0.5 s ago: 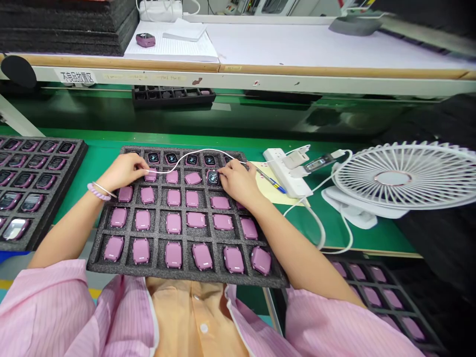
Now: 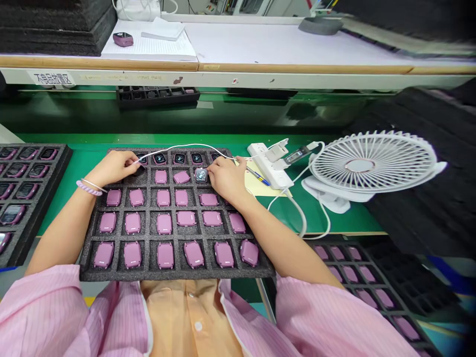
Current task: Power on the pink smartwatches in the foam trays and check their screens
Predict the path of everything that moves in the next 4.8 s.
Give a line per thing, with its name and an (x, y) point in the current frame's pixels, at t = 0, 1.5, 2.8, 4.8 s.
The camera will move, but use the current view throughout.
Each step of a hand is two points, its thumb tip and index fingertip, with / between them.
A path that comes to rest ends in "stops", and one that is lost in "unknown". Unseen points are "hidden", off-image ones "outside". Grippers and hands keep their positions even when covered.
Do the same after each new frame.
white charging cable: (190, 145) (201, 143) (205, 135) (192, 162)
white charging cable: (275, 199) (249, 200) (272, 215) (297, 212)
left hand: (141, 168)/(139, 167) (152, 165)/(153, 166) (161, 166)/(157, 176) (118, 187)/(111, 188)
right hand: (212, 170)/(206, 174) (187, 173)/(184, 175) (242, 172)/(239, 178) (242, 186)/(235, 189)

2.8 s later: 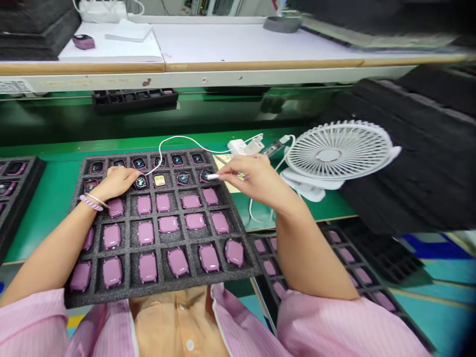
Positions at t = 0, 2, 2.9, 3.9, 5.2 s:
white charging cable: (182, 137) (172, 166) (164, 177) (171, 160) (170, 159)
white charging cable: (251, 213) (276, 207) (263, 192) (261, 197) (231, 208)
pink smartwatch: hidden (89, 204) (91, 213) hidden (92, 209)
left hand: (140, 173)/(139, 183) (93, 200)/(89, 200) (98, 201)/(98, 210) (120, 207)/(117, 200) (139, 204)/(140, 206)
right hand: (220, 172)/(218, 178) (223, 185)/(218, 189) (198, 194)/(196, 200) (198, 191)/(198, 197) (177, 194)/(174, 197)

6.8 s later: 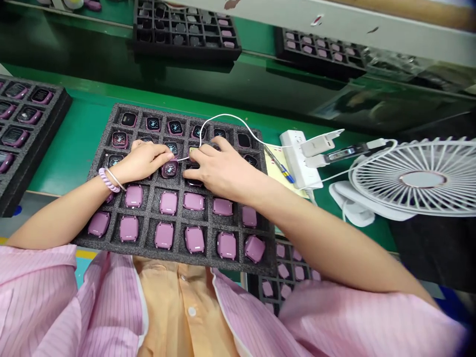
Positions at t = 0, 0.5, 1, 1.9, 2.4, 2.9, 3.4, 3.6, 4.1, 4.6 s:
black foam tray: (182, 184) (182, 184) (182, 184) (183, 184) (190, 151) stops
white charging cable: (222, 115) (221, 115) (229, 115) (213, 158) (215, 133) (211, 146) (211, 137) (210, 137) (205, 138) (221, 127)
white charging cable: (316, 188) (317, 184) (294, 197) (295, 201) (313, 240) (310, 218) (325, 194) (307, 222) (285, 212) (285, 213)
pink smartwatch: (170, 169) (170, 169) (167, 174) (174, 139) stops
pink smartwatch: (193, 177) (196, 175) (192, 175) (198, 143) stops
pink smartwatch: (105, 191) (105, 191) (105, 191) (105, 191) (105, 191) (105, 191) (120, 144) (118, 156) (117, 157) hidden
pink smartwatch: (249, 216) (249, 216) (249, 216) (249, 216) (249, 216) (249, 216) (249, 216) (255, 175) (250, 175) (249, 173)
left hand: (173, 155)/(169, 162) (174, 156)/(167, 164) (173, 162)/(167, 170) (111, 180)/(109, 182) (128, 143)/(121, 145) (124, 161)/(119, 160) (126, 141)/(119, 139) (127, 144)/(120, 151) (126, 146)/(117, 154) (141, 161)/(138, 164)
right hand: (197, 171)/(188, 176) (207, 174)/(207, 168) (206, 167)/(205, 174) (270, 215)/(266, 216) (264, 171)/(264, 172) (277, 170)/(271, 175) (261, 177)/(249, 175) (265, 177)/(255, 178) (259, 169)/(249, 170) (259, 168)/(250, 172)

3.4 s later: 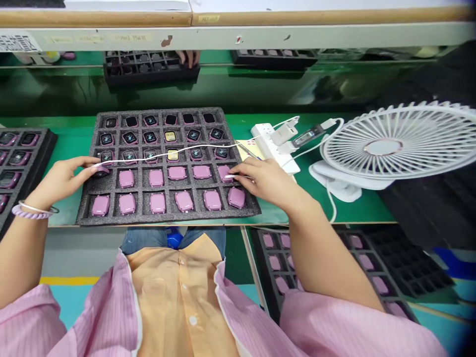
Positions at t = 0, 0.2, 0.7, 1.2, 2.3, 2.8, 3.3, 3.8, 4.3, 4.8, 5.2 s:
white charging cable: (182, 149) (181, 149) (179, 150) (188, 138) (191, 132) (189, 134) (197, 128) (198, 128) (196, 125) stops
white charging cable: (295, 180) (286, 210) (270, 204) (270, 205) (265, 204) (266, 209) (265, 212) (265, 211) (288, 178) (290, 180) (289, 175)
pink smartwatch: (101, 171) (101, 181) (101, 182) hidden hidden hidden (100, 180) stops
left hand: (104, 167)/(102, 165) (106, 170)/(106, 175) (107, 171)/(104, 178) (124, 181)/(123, 184) (128, 168)/(125, 178) (125, 163)/(123, 168) (156, 186)/(160, 181) (154, 178)/(159, 183) (154, 169)/(158, 162) (154, 166)/(152, 175) (153, 165)/(154, 173)
right hand: (237, 175)/(228, 175) (239, 175)/(232, 177) (236, 168)/(228, 170) (236, 167)/(230, 171) (214, 170)/(211, 176) (211, 167)/(205, 169) (211, 167)/(205, 170) (211, 166)/(205, 170) (210, 165)/(207, 171) (208, 152)/(207, 161) (184, 165)/(185, 173)

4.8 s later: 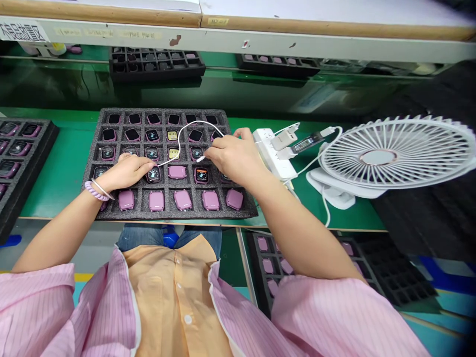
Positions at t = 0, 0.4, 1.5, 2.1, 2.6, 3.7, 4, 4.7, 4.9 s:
white charging cable: (196, 122) (196, 122) (195, 123) (176, 136) (191, 170) (198, 157) (199, 159) (193, 148) (196, 145)
white charging cable: (286, 183) (286, 178) (249, 186) (243, 188) (269, 189) (290, 176) (284, 184) (292, 177) (310, 235)
left hand: (154, 164)/(152, 172) (153, 163)/(154, 170) (152, 164)/(154, 172) (88, 139)/(89, 140) (103, 206)/(104, 208) (100, 193)/(104, 194) (98, 193)/(105, 197) (127, 204)/(127, 201) (128, 197)/(125, 192)
right hand: (209, 152)/(206, 162) (184, 164)/(185, 172) (188, 167)/(186, 171) (186, 170)/(182, 173) (208, 172)/(206, 178) (240, 192)/(237, 198) (242, 197)/(238, 197) (246, 191)/(240, 197) (256, 186)/(249, 192)

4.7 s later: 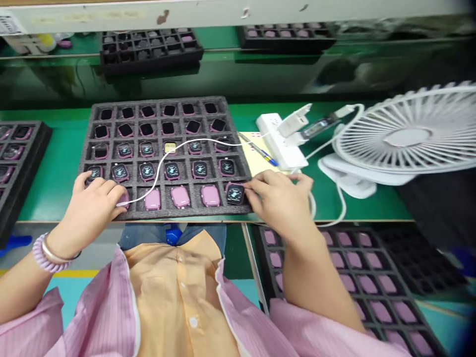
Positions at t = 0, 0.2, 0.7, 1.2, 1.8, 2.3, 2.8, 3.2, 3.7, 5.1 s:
white charging cable: (190, 141) (192, 138) (190, 137) (189, 139) (189, 137) (192, 138) (189, 138) (187, 137) (188, 138) (179, 140)
white charging cable: (301, 167) (321, 231) (287, 187) (290, 182) (288, 215) (288, 215) (306, 167) (274, 214) (259, 213) (234, 220)
left hand: (123, 204)/(123, 201) (123, 197)/(121, 192) (126, 190)/(125, 198) (125, 191)/(124, 200) (123, 190)/(123, 194) (142, 194)/(142, 197) (120, 193)/(122, 196) (125, 187)/(123, 194) (124, 194)/(124, 202) (124, 193)/(129, 198)
right hand: (249, 184)/(242, 191) (260, 178)/(253, 186) (229, 196)/(223, 202) (229, 184)/(224, 190) (221, 187)/(215, 193) (221, 189)/(215, 193) (222, 180)/(217, 186) (194, 197)/(190, 203) (189, 187)/(185, 192) (168, 200)/(163, 208)

